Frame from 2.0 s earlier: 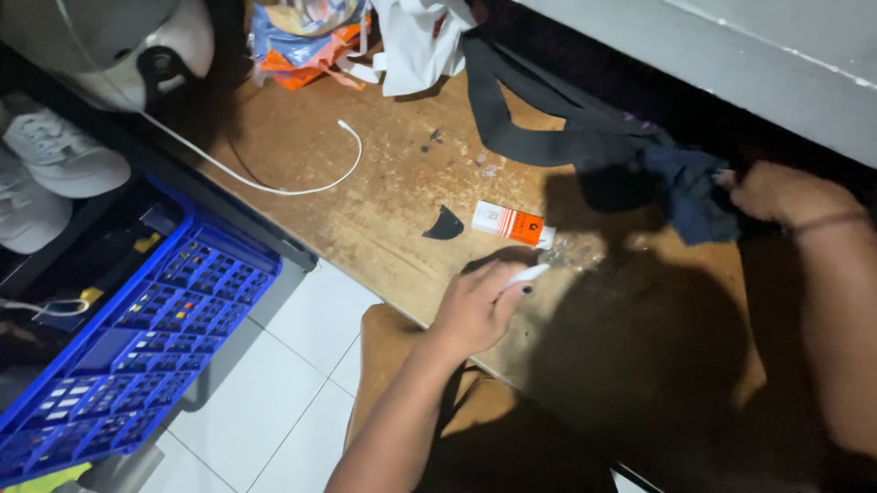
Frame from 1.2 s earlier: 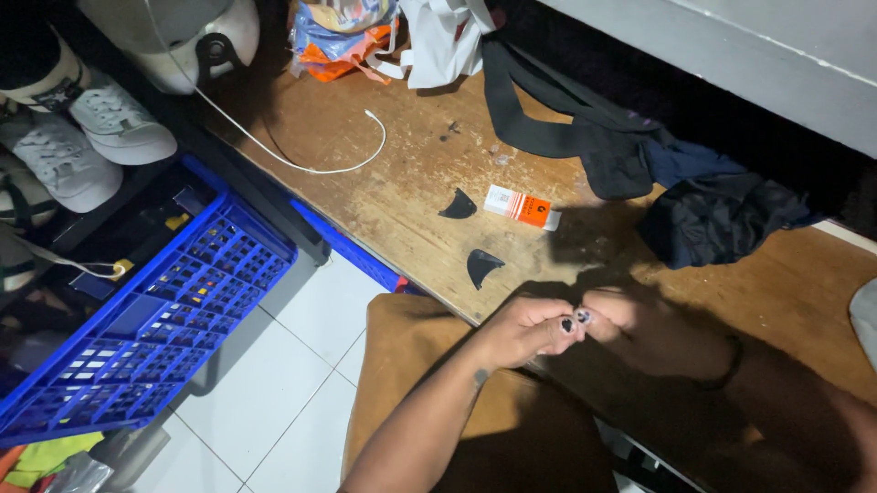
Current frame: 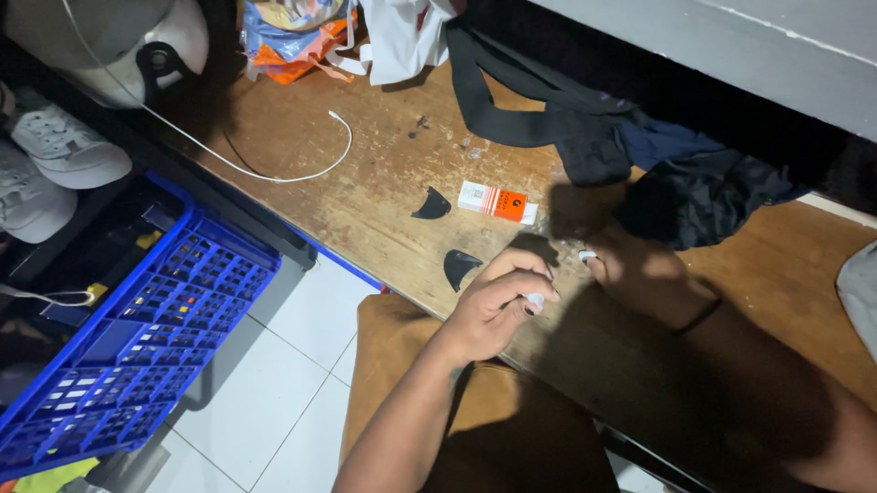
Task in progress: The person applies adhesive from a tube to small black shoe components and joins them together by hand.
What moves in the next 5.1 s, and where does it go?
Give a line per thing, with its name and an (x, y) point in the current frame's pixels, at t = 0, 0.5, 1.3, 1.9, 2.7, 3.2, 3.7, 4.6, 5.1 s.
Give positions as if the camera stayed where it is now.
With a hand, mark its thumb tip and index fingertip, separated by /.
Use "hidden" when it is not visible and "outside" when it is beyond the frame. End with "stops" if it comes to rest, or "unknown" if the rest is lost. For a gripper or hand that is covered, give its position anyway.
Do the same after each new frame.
small white glue bottle: (533, 300) (560, 310) (583, 301) (582, 296) (585, 313) (582, 323) (588, 324) (576, 334) (572, 305)
black curved shoe piece: (458, 266) (458, 266) (480, 260) (469, 259) stops
left hand: (536, 304)/(559, 292) (558, 312)/(562, 295) (474, 271)/(477, 240) (521, 307)/(520, 310) (519, 312)/(526, 302) (519, 333)/(524, 314) (520, 337)/(519, 317) (519, 342)/(514, 328) (537, 340)/(532, 331)
right hand: (578, 259)/(589, 250) (563, 332)/(557, 305) (588, 310)/(580, 292) (590, 309)/(580, 291) (589, 324)/(586, 308) (590, 340)/(584, 320) (596, 341)/(589, 321) (587, 354)/(579, 325) (563, 342)/(560, 342)

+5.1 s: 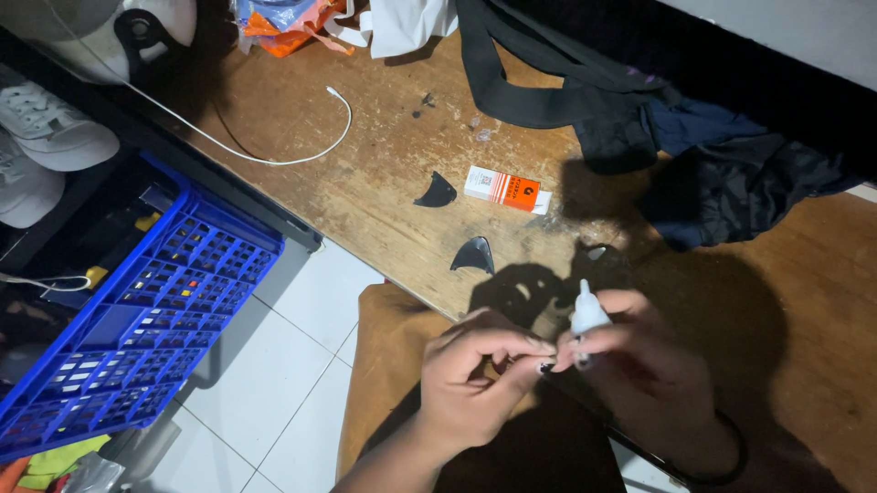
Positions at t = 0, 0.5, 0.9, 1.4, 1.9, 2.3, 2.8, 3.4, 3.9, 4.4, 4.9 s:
small white glue bottle: (588, 315) (574, 332) (577, 296) (568, 280) (549, 286) (539, 296) (571, 316) (568, 283) (552, 277) (545, 270) (544, 270)
black curved shoe piece: (474, 255) (474, 255) (478, 253) (516, 301) stops
left hand: (547, 356)/(541, 347) (540, 360)/(542, 356) (483, 269)/(464, 235) (499, 292)/(495, 298) (528, 302)/(550, 300) (533, 317)/(546, 322) (504, 301)/(502, 291) (504, 321)/(507, 318) (509, 333)/(512, 340) (521, 329)/(524, 317) (522, 327)/(527, 317)
right hand: (576, 356)/(574, 358) (571, 369)/(562, 365) (576, 338)/(576, 334) (568, 312)/(571, 311) (558, 321)/(547, 321) (555, 328)/(549, 333) (577, 340)/(587, 302) (577, 293)/(573, 270) (560, 290)/(555, 274) (552, 283)/(544, 268) (552, 285)/(546, 271)

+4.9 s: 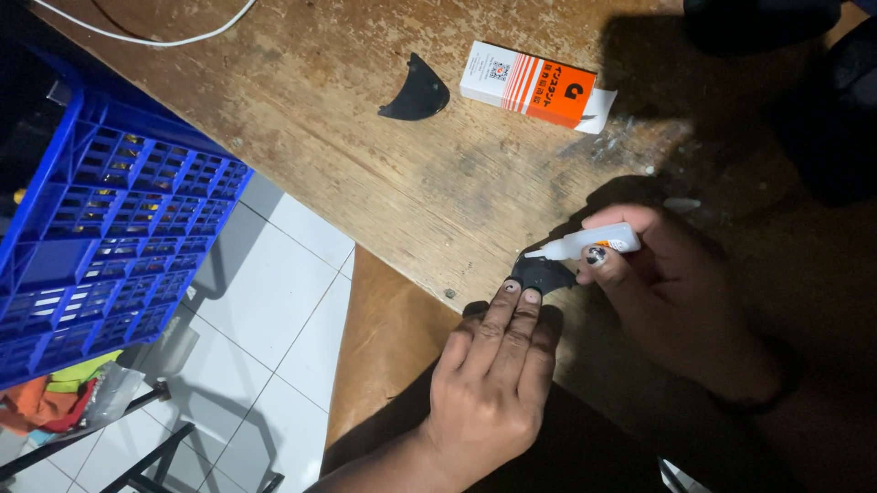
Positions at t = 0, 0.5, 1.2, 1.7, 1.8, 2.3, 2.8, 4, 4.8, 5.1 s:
small white glue bottle: (592, 242) (587, 242) (667, 291) (731, 291) (731, 288) (738, 283) stops
left hand: (541, 347)/(553, 318) (552, 344)/(552, 315) (490, 317)/(490, 313) (512, 251)/(518, 251) (517, 242)/(523, 251) (520, 244)/(525, 251) (522, 422)/(534, 411) (477, 290)/(488, 306) (497, 245)/(492, 260) (485, 244)/(482, 251)
right hand: (599, 258)/(591, 229) (597, 257)/(587, 230) (670, 308)/(687, 273) (731, 302)/(728, 275) (736, 301)/(734, 272) (768, 344)/(761, 306) (575, 391)/(552, 374) (587, 304)/(584, 268) (542, 322)/(554, 256) (543, 317)/(557, 255)

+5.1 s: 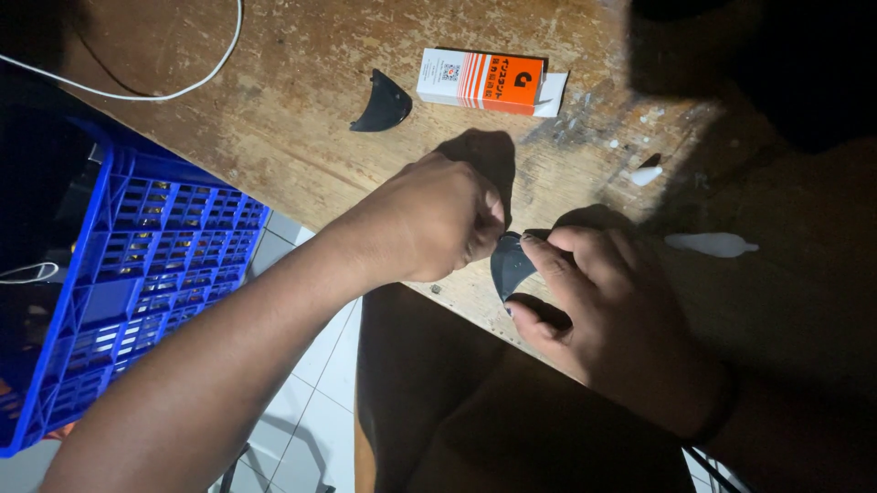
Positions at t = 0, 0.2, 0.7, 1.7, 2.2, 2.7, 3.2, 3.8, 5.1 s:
left hand: (463, 237)/(456, 244) (463, 240)/(464, 251) (479, 235)/(456, 238) (488, 230)/(473, 247) (485, 236)/(457, 238) (484, 234)/(470, 244) (483, 236)/(478, 246) (481, 234)/(473, 246) (456, 239)/(471, 248)

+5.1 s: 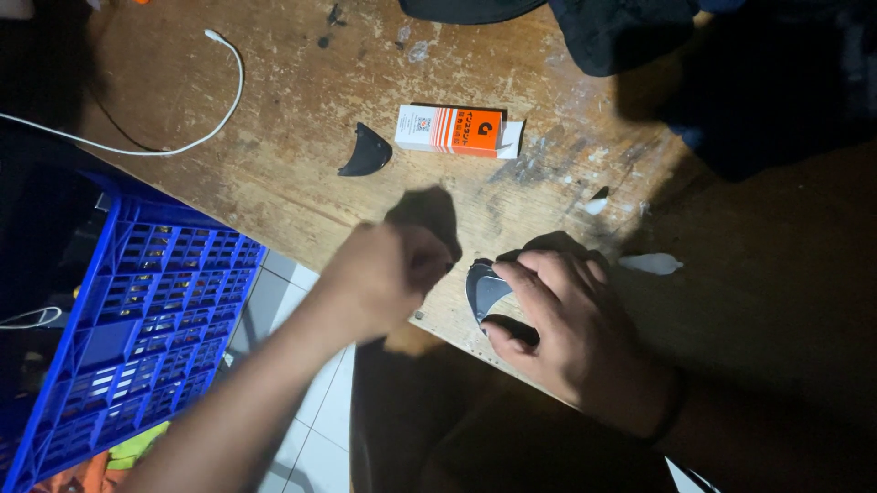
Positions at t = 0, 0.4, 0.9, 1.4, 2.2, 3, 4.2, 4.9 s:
black curved shoe piece: (486, 289) (489, 286) (488, 278) (502, 315) outside outside outside outside
left hand: (434, 268)/(448, 275) (464, 296)/(467, 280) (459, 283)/(471, 279) (484, 372)/(477, 339) outside outside outside outside
right hand: (503, 325)/(498, 265) (490, 322)/(499, 265) (514, 303)/(505, 269) (546, 308)/(538, 290) outside outside outside outside

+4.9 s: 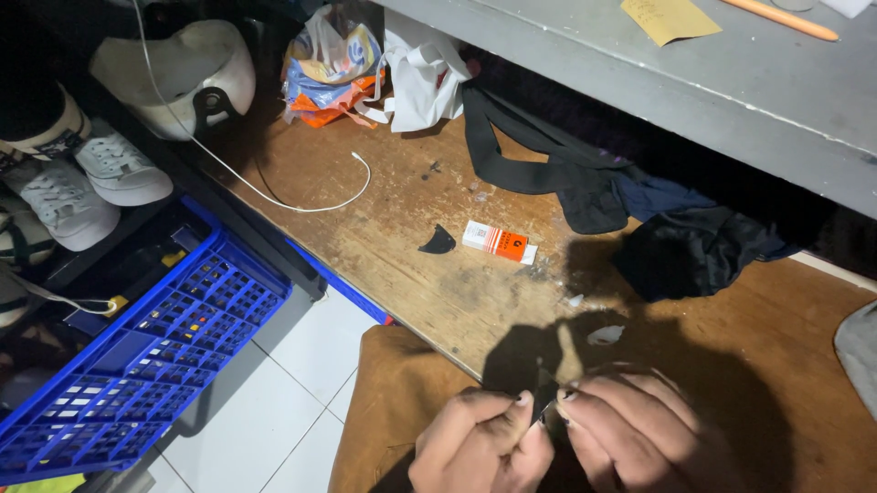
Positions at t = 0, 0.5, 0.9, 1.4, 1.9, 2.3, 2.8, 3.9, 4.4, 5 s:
black curved shoe piece: (544, 401) (553, 420) (555, 417) (556, 419) (554, 417) (557, 416) (555, 415) (532, 388) (535, 377) (533, 387)
left hand: (517, 391)/(522, 419) (547, 418)/(549, 411) (544, 419)/(539, 416) (550, 423)/(547, 419) (547, 418)/(544, 413) (558, 410)/(546, 422) (552, 415)/(539, 421) (517, 378)/(520, 352) (514, 376)/(516, 348) (519, 383)/(519, 356)
right hand: (569, 406)/(574, 397) (581, 420)/(585, 402) (585, 414)/(593, 405) (591, 406)/(585, 398) (589, 405)/(578, 401) (577, 407)/(585, 402) (581, 418)/(584, 406) (564, 378)/(553, 371) (563, 372)/(551, 362) (549, 389)/(555, 377)

